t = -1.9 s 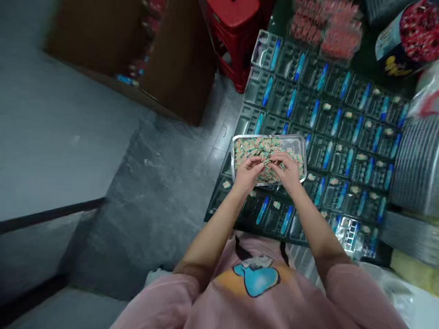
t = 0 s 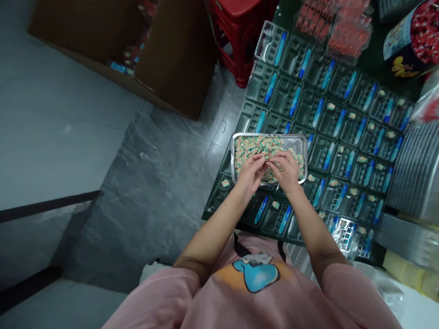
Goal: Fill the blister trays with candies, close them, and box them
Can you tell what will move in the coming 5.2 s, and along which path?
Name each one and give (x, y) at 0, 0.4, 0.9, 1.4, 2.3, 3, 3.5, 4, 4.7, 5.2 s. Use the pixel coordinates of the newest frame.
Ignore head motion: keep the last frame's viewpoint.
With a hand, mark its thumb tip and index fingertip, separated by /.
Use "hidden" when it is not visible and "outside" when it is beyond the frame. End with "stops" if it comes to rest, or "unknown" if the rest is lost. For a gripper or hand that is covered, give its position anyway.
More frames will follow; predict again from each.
small stack of beige-green candies: (266, 158) (266, 159) (269, 161) (269, 165) (259, 168) (268, 162) (277, 159) (289, 152) (371, 74) (361, 76)
left hand: (265, 158)/(261, 156) (264, 158)/(259, 157) (268, 162)/(264, 160) (267, 164)/(266, 163) (261, 171)/(260, 167) (267, 166)/(267, 161) (275, 162)/(273, 155) (287, 157)/(282, 150) (287, 150)/(282, 143) (286, 147)/(283, 140)
right hand: (268, 162)/(268, 162) (271, 164)/(269, 165) (273, 165)/(270, 163) (273, 168)/(269, 167) (276, 155)/(275, 152) (277, 158)/(278, 160) (280, 163)/(277, 158) (291, 157)/(290, 154) (368, 74)/(368, 76) (355, 78)/(356, 78)

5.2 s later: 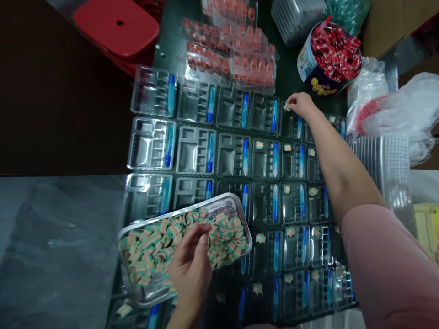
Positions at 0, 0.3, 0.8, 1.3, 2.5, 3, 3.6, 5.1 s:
small stack of beige-green candies: hidden hidden hidden hidden (191, 250) (186, 255) (183, 271) (174, 268)
left hand: (205, 238)/(200, 226) (206, 236)/(200, 225) (192, 246)/(186, 233) (186, 257)/(185, 240) (185, 264)/(190, 248) (181, 271)/(179, 247) (176, 283)/(184, 261) (173, 270)/(169, 267)
right hand: (284, 107)/(285, 107) (283, 104)/(286, 106) (286, 101)/(286, 105) (221, 217)/(214, 215) (196, 258)/(190, 247) (195, 263)/(197, 248) (183, 275)/(187, 264) (195, 244)/(196, 239)

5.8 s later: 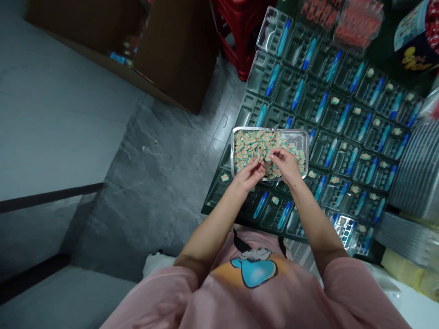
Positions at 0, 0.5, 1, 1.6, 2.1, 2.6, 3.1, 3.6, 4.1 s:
small stack of beige-green candies: (261, 160) (262, 161) (264, 155) (274, 146) (352, 60) (343, 59) (343, 64) (342, 63) (342, 60)
left hand: (259, 161)/(256, 159) (259, 161)/(256, 159) (263, 157)/(259, 152) (277, 147)/(273, 143) (277, 139)/(271, 135) (274, 141)/(270, 138) (271, 143)/(268, 138) (265, 141)/(262, 135) (255, 149)/(252, 142)
right hand: (269, 156)/(269, 154) (268, 159)/(268, 157) (273, 155)/(269, 148) (278, 147)/(274, 144) (353, 61)/(351, 60) (346, 56)/(343, 58) (345, 58)/(343, 60) (348, 55)/(347, 58) (278, 141)/(273, 138)

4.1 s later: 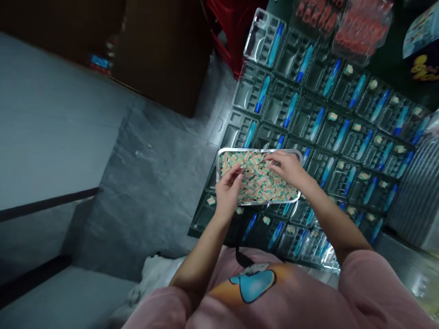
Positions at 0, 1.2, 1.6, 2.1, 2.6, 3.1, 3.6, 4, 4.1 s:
small stack of beige-green candies: hidden (255, 179) (258, 188) (262, 199) (260, 204) (254, 208) (151, 190) (33, 155) (74, 147)
left hand: (243, 176)/(240, 166) (254, 181)/(255, 174) (255, 188)/(256, 183) (261, 206)/(262, 194) (263, 206)/(261, 196) (254, 212)/(252, 196) (149, 200)/(162, 181) (56, 156)/(62, 146) (76, 150)/(72, 141)
right hand: (268, 165)/(263, 161) (258, 182)/(256, 177) (262, 191)/(263, 185) (265, 204)/(268, 194) (272, 206)/(274, 200) (254, 218)/(256, 211) (152, 201)/(156, 196) (16, 181)/(29, 172) (53, 179)/(68, 170)

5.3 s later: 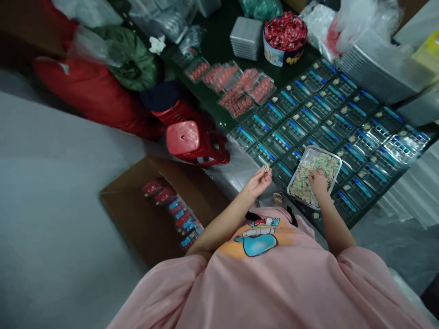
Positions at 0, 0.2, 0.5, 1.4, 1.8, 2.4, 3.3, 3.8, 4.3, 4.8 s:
small stack of beige-green candies: (266, 168) (259, 157) (252, 141) (260, 109) (259, 111) (261, 110) stops
left hand: (264, 171)/(267, 165) (257, 159)/(258, 156) (252, 141)/(251, 140) (259, 114)/(261, 113) (260, 113)/(262, 115) (265, 111)/(267, 111) (315, 171)/(314, 172) stops
right hand: (309, 177)/(308, 174) (308, 178)/(308, 176) (307, 181)/(307, 178) (300, 178)/(300, 179) (297, 177)/(297, 178) (315, 179)/(315, 177) (315, 181)/(315, 177) (315, 179)/(313, 177) (318, 176)/(317, 178) (318, 171)/(317, 173)

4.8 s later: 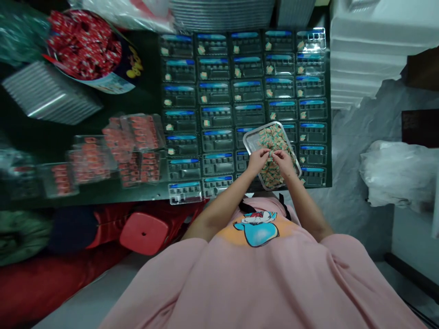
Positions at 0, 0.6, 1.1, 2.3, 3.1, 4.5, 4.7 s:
small stack of beige-green candies: (270, 154) (262, 157) (262, 158) (261, 159) (260, 160) (177, 180) (178, 179)
left hand: (269, 154)/(271, 153) (263, 158)/(262, 156) (262, 161)/(262, 159) (262, 160)/(261, 158) (260, 161)/(259, 158) (180, 181)/(178, 178) (179, 179)/(181, 179)
right hand: (272, 155)/(273, 155) (279, 155)/(277, 155) (279, 156)/(276, 155) (278, 161)/(276, 158) (263, 161)/(264, 161) (196, 172)/(199, 169) (199, 172)/(202, 170)

